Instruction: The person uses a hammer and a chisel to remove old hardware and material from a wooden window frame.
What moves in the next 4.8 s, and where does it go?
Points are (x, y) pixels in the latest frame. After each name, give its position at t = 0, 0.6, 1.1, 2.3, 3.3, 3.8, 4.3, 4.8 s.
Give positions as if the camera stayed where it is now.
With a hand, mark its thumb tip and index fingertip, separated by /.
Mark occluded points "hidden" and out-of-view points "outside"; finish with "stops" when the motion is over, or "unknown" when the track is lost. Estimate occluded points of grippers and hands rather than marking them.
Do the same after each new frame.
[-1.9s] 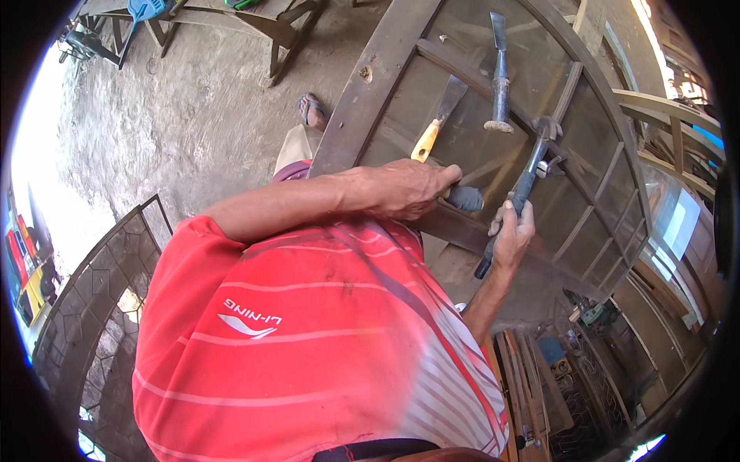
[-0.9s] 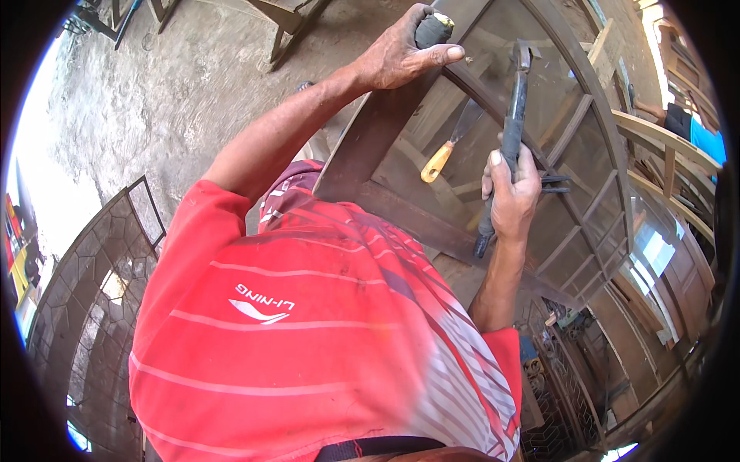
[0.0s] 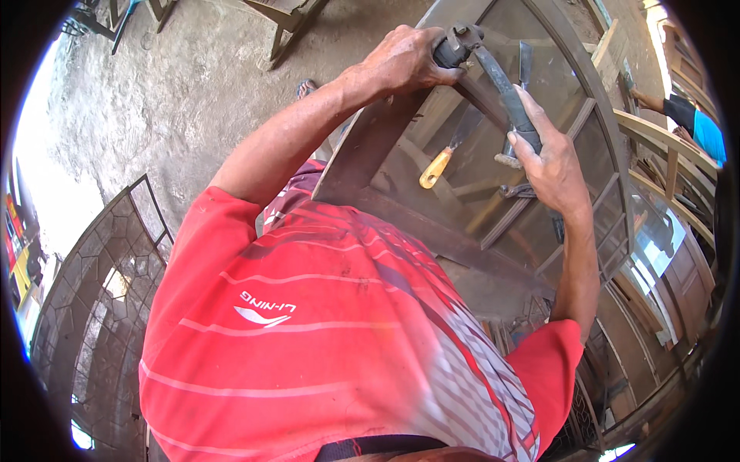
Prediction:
claw hammer with black wrapped handle: (512, 104) (575, 101) (513, 116) (538, 117) (520, 128) (478, 187) (454, 189) (518, 148)
narrow chisel with black-wrapped yellow handle: (446, 53) (449, 49) (449, 52) (449, 52) (444, 50) (365, 25) (395, 32) (405, 46)
left hand: (457, 71)/(441, 51) (460, 72)/(441, 53) (455, 73)/(442, 54) (458, 71)/(444, 55) (457, 75)/(440, 56) (388, 18)/(389, 24) (412, 34)/(417, 22) (435, 63)/(422, 54)
right hand: (527, 126)/(537, 81) (549, 110)/(567, 77) (523, 128)/(538, 85) (531, 126)/(544, 83) (512, 150)/(523, 103) (462, 214)/(481, 182) (441, 217)/(451, 197) (479, 165)/(510, 128)

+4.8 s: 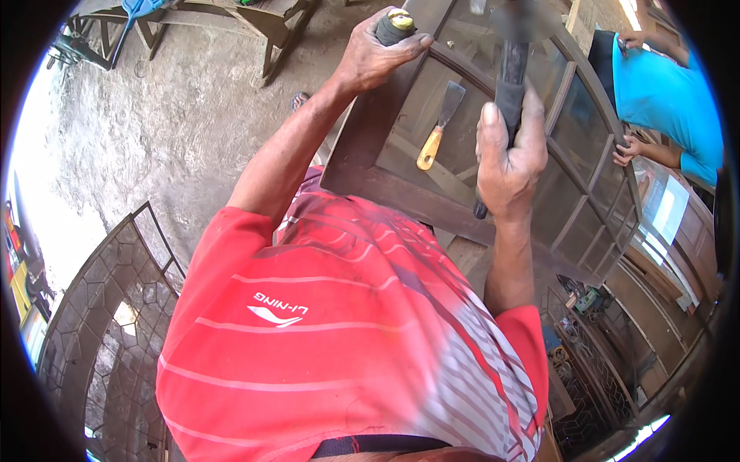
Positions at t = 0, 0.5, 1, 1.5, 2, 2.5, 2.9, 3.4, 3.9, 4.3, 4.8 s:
claw hammer with black wrapped handle: (510, 92) (506, 48) (540, 85) (518, 174) (517, 199) (518, 201) (514, 200) (514, 204) (508, 209) (507, 206) (523, 205)
narrow chisel with black-wrapped yellow handle: (392, 30) (388, 41) (377, 41) (373, 28) (373, 23) (370, 20) (334, 61) (334, 70) (335, 67) (342, 69) (341, 70)
left hand: (421, 41)/(408, 36) (418, 54)/(405, 43) (405, 49)/(389, 45) (403, 37)/(385, 38) (402, 31)/(384, 36) (397, 28)/(381, 31) (360, 72)/(345, 60) (358, 81)/(340, 69) (363, 76)/(343, 76) stops
right hand: (477, 114)/(499, 76) (471, 102)/(493, 53) (476, 110)/(499, 71) (483, 183)/(497, 172) (488, 206)/(507, 200) (489, 206)/(506, 201) (484, 204)/(503, 200) (484, 205)/(504, 201) (492, 206)/(511, 200) (493, 205)/(510, 200) (482, 183)/(509, 173)

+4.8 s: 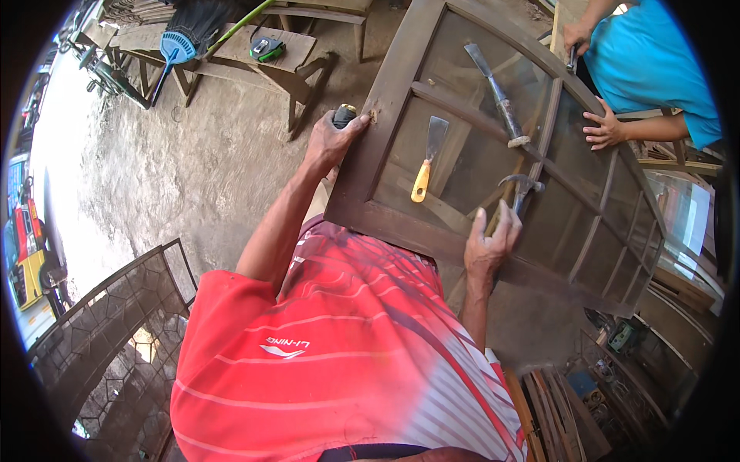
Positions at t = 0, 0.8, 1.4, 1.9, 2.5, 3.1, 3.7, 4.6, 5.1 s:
claw hammer with black wrapped handle: (513, 214) (513, 214) (510, 229) (492, 213) stops
narrow chisel with black-wrapped yellow handle: (343, 117) (319, 157) (419, 205) (423, 197) (414, 196) (411, 179) (389, 165) (391, 155) (382, 167)
putty knife with yellow handle: (428, 161) (439, 157) (450, 173) stops
left hand: (365, 118)/(347, 123) (339, 156)/(331, 161) (425, 217)/(439, 197) (421, 209)/(440, 194) (346, 153)/(342, 137) (374, 128)/(371, 125) (370, 144)/(375, 134) (371, 141)/(374, 131) (379, 139)/(381, 132)
right hand: (480, 212)/(505, 198) (439, 183)/(446, 154) (498, 222)/(523, 211) (482, 196)/(504, 180) (409, 203)/(425, 182) (404, 184)/(414, 176) (383, 169)/(389, 160) (383, 158)/(394, 143) (379, 165)/(385, 158)

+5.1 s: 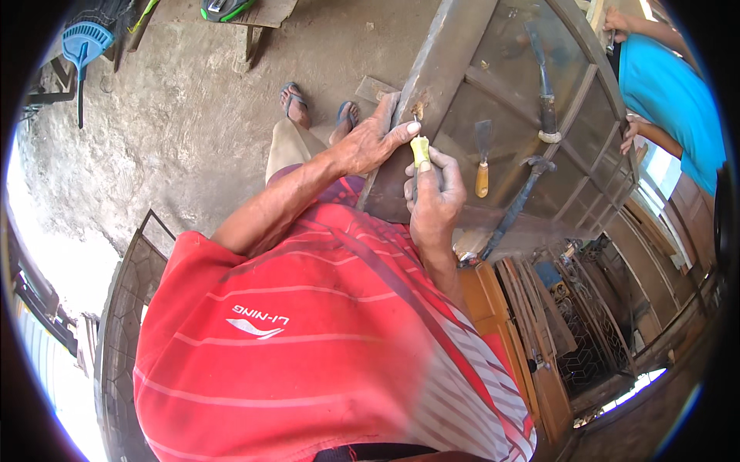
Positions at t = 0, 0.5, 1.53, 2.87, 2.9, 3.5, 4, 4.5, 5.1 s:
claw hammer with black wrapped handle: (517, 204) (517, 204) (517, 204) (517, 204) (517, 204) (517, 204) (517, 204) (517, 195) (533, 231)
narrow chisel with black-wrapped yellow handle: (422, 162) (422, 159) (418, 159) (422, 152) (421, 152) (431, 154) (403, 144) (373, 108) (385, 114)
left hand: (416, 127)/(402, 97) (413, 119)/(401, 94) (413, 116)/(403, 101) (412, 112)/(400, 105) (412, 112)/(399, 105) (412, 139)/(409, 97) (421, 157)/(417, 125) (393, 118)/(390, 93) (401, 121)/(410, 96)
right hand: (420, 163)/(422, 147) (436, 152)/(425, 139) (419, 158)/(420, 146) (418, 152)/(427, 140) (414, 152)/(425, 140) (430, 163)/(432, 146) (480, 164)/(502, 153) (517, 174)/(527, 174) (533, 200)/(521, 175)

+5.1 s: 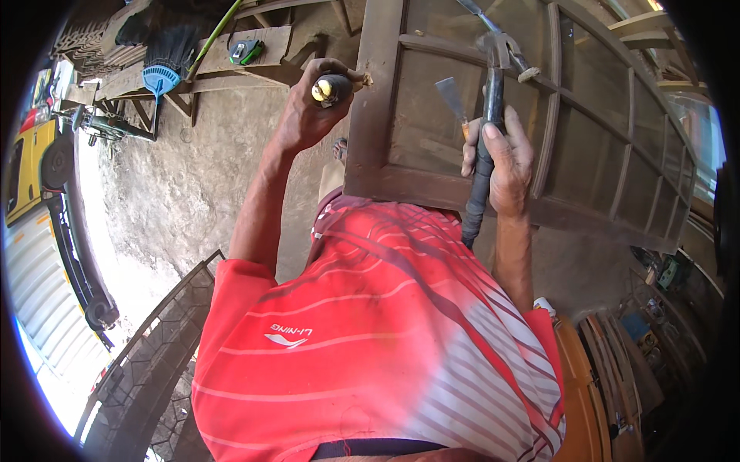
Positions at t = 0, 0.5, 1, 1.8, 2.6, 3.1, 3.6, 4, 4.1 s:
claw hammer with black wrapped handle: (489, 133) (406, 121) (382, 126) (382, 152) (402, 176) (401, 196) (419, 162) (492, 105) (496, 95)
narrow chisel with black-wrapped yellow handle: (332, 90) (340, 88) (349, 87) (343, 107) (356, 129) (358, 129) (365, 118) (336, 33) (343, 30)
left hand: (350, 95)/(345, 71) (358, 101)/(359, 75) (357, 104)/(363, 82) (355, 114)/(359, 89) (363, 132)/(370, 104) (365, 132)/(371, 103) (374, 129)/(377, 96) (359, 43)/(344, 26) (362, 42)/(348, 24)
right hand: (496, 117)/(479, 105) (410, 143)/(408, 95) (391, 150)/(373, 102) (380, 171)/(372, 124) (418, 180)/(396, 154) (414, 191)/(392, 177) (425, 166)/(417, 141) (481, 113)/(484, 99) (487, 104)/(488, 93)

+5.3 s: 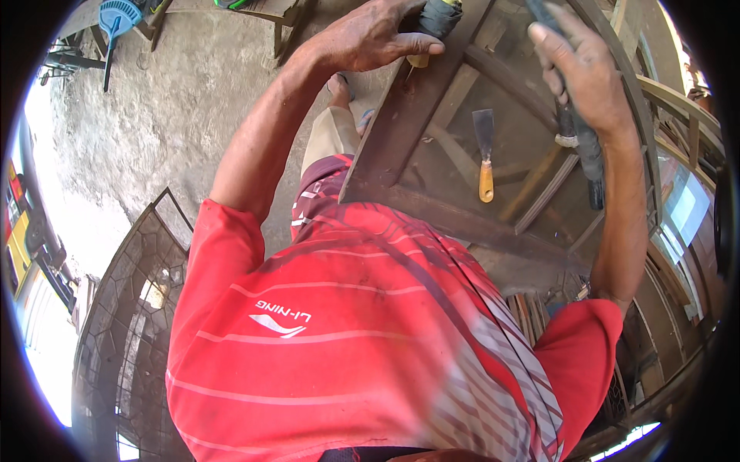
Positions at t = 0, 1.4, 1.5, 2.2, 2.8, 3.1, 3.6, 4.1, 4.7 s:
claw hammer with black wrapped handle: (572, 81) (561, 79) (574, 81) (508, 153) (438, 182) (443, 180) (503, 158) (561, 87) (535, 95)
narrow chisel with black-wrapped yellow handle: (435, 25) (440, 29) (445, 27) (364, 107) (392, 128) (383, 128) (374, 31) (429, 20) (431, 23)
left hand: (449, 51)/(437, 20) (454, 53)/(432, 26) (458, 52)/(431, 29) (378, 117)/(378, 86) (390, 142)/(414, 108) (384, 135)/(406, 107) (397, 51)/(386, 23) (442, 43)/(427, 3) (448, 48)/(432, 10)
right hand: (536, 30)/(528, 27) (538, 43)/(529, 23) (540, 39)/(537, 21) (497, 160)/(505, 135) (444, 190)/(450, 170) (450, 188)/(455, 177) (489, 165)/(505, 149) (541, 53)/(535, 50) (512, 78)/(504, 54)

